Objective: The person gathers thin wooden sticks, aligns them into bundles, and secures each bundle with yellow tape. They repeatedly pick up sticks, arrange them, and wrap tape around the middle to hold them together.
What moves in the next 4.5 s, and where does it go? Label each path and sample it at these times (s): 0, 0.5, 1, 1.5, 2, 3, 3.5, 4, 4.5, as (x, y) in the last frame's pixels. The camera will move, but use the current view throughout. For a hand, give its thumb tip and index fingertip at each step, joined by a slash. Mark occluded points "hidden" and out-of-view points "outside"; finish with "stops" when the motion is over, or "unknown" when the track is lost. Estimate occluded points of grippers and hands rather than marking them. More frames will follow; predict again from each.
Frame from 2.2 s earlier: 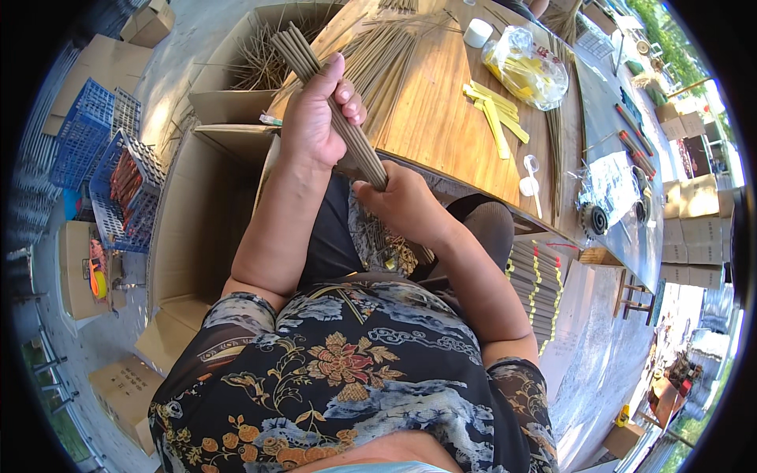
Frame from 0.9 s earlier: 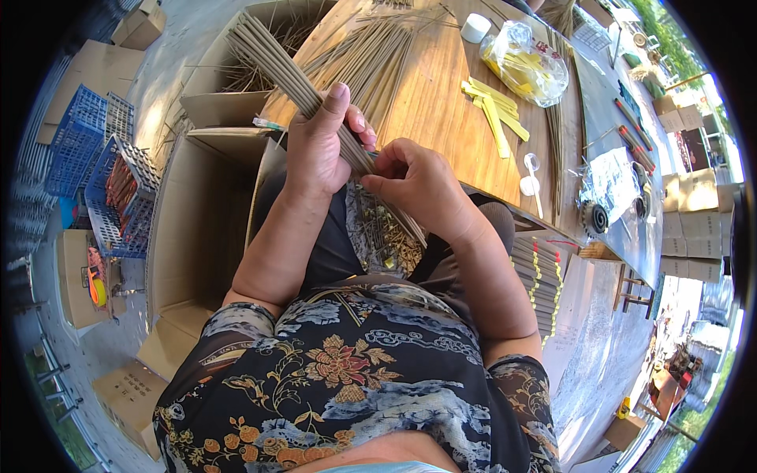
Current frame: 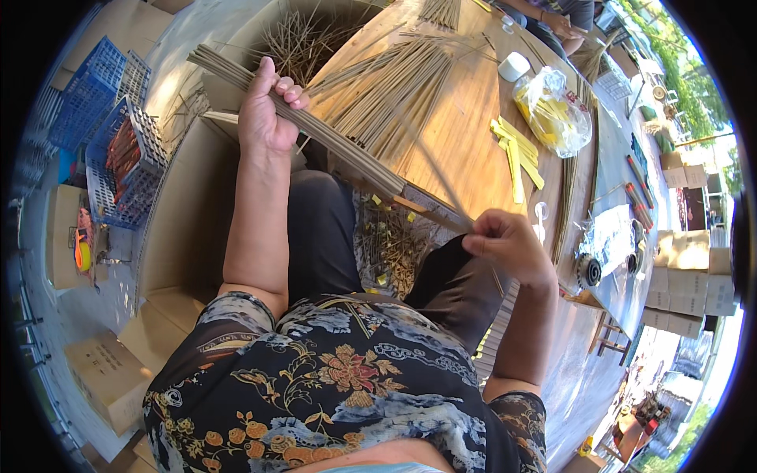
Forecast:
bundle of thin wooden sticks: (296, 118) (338, 110) (510, 114) (494, 111) (465, 159) (463, 167) (465, 197) (459, 197) (503, 114)
single thin wooden stick: (440, 175) (420, 88) (420, 88) hidden hidden hidden hidden hidden hidden
left hand: (264, 58)/(267, 85) (328, 48)/(327, 87) (532, 132)/(512, 136) (540, 132)/(519, 140) (512, 93)/(489, 116) (527, 100)/(507, 116) (505, 132)/(491, 168) (518, 153)/(488, 179) (563, 149)/(538, 143)
right hand: (467, 243)/(476, 242) (430, 101)/(428, 108) (515, 175)/(510, 172) (475, 170)/(487, 151) (434, 212)/(437, 217) (432, 223)/(437, 218) (420, 246)/(426, 242) (421, 237)/(427, 235) (450, 152)/(452, 141)

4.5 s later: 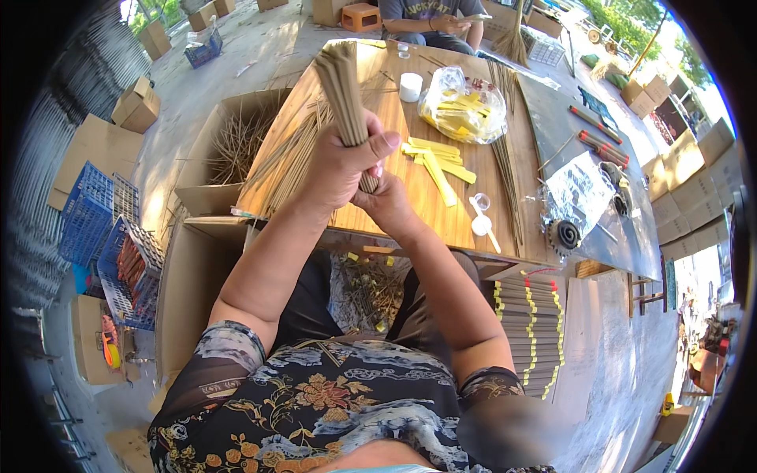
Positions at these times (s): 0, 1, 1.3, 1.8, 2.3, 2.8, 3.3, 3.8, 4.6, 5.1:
bundle of thin wooden sticks: (356, 140) (354, 151) (345, 152) (366, 145) (336, 176) (341, 196) (335, 203) (328, 209) stops
left hand: (395, 138)/(376, 146) (372, 122)/(365, 139) (368, 124)/(358, 145) (394, 146)/(380, 161) (299, 75)/(297, 103) (322, 107)/(320, 137) (304, 102)/(304, 132) (294, 104)/(296, 134) (300, 115)/(309, 129) (303, 120)/(304, 136)
right hand: (343, 191)/(347, 181) (341, 202)/(349, 209) (344, 199)/(351, 191) (356, 185)/(362, 173) (346, 228)/(357, 232) (325, 215)/(339, 223) (327, 220)/(340, 227) (318, 227)/(331, 230) (320, 221)/(337, 226) (316, 230)/(335, 235)

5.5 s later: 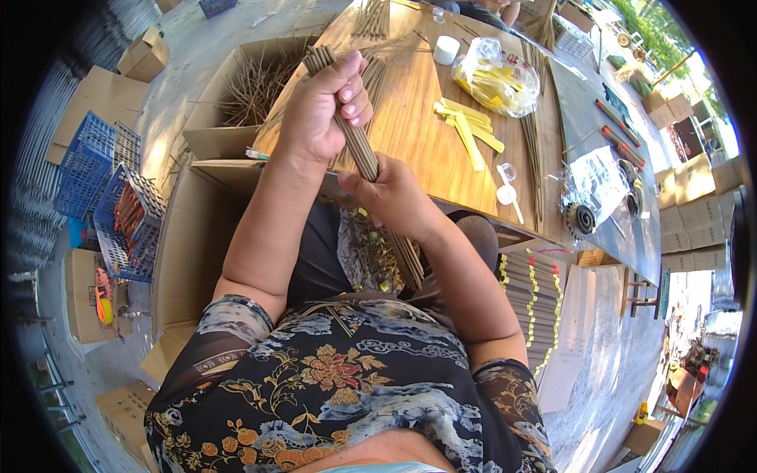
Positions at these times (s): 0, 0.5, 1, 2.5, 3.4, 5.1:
bundle of thin wooden sticks: (365, 162) (366, 148) (366, 151) (367, 150) (356, 138) (359, 137)
left hand: (353, 56)/(352, 70) (348, 55)/(348, 66) (351, 53)/(344, 67) (371, 72)/(378, 77) (355, 66)/(364, 70) (367, 71)/(380, 80)
right hand: (345, 175)/(362, 185) (356, 162)/(377, 166) (354, 164)/(374, 170) (350, 173)/(362, 182) (357, 197)/(365, 208) (359, 193)/(369, 204)

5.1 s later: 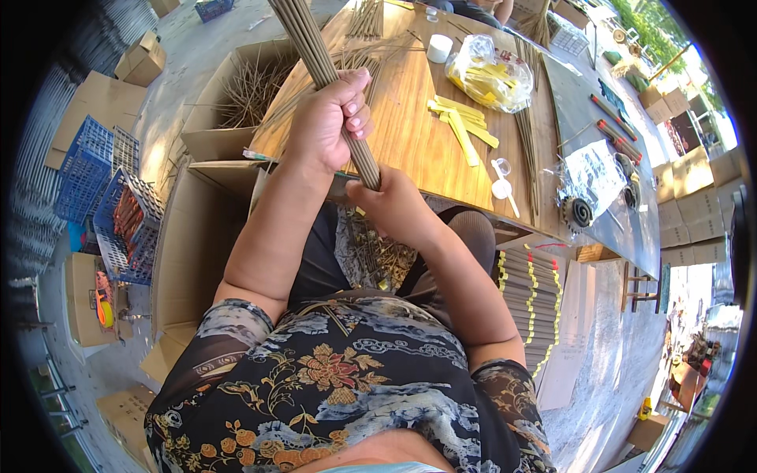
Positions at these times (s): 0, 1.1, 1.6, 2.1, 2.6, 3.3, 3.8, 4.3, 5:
bundle of thin wooden sticks: (351, 132) (441, 151) (450, 174) (448, 164) (452, 162) (459, 155) (444, 102) (427, 96) (447, 119)
left hand: (358, 68)/(371, 77) (437, 177)/(435, 161) (453, 209)/(438, 205) (442, 182)/(435, 171) (449, 191)/(441, 178) (448, 182)/(442, 175) (447, 144)/(446, 137) (439, 135)/(439, 127) (451, 145)/(450, 132)
right hand: (352, 188)/(363, 199) (483, 85)/(468, 97) (486, 100)/(482, 130) (480, 100)/(479, 130) (489, 103)/(485, 138) (477, 100)/(476, 127) (410, 68)/(422, 103) (392, 73)/(405, 93) (456, 61)/(462, 83)

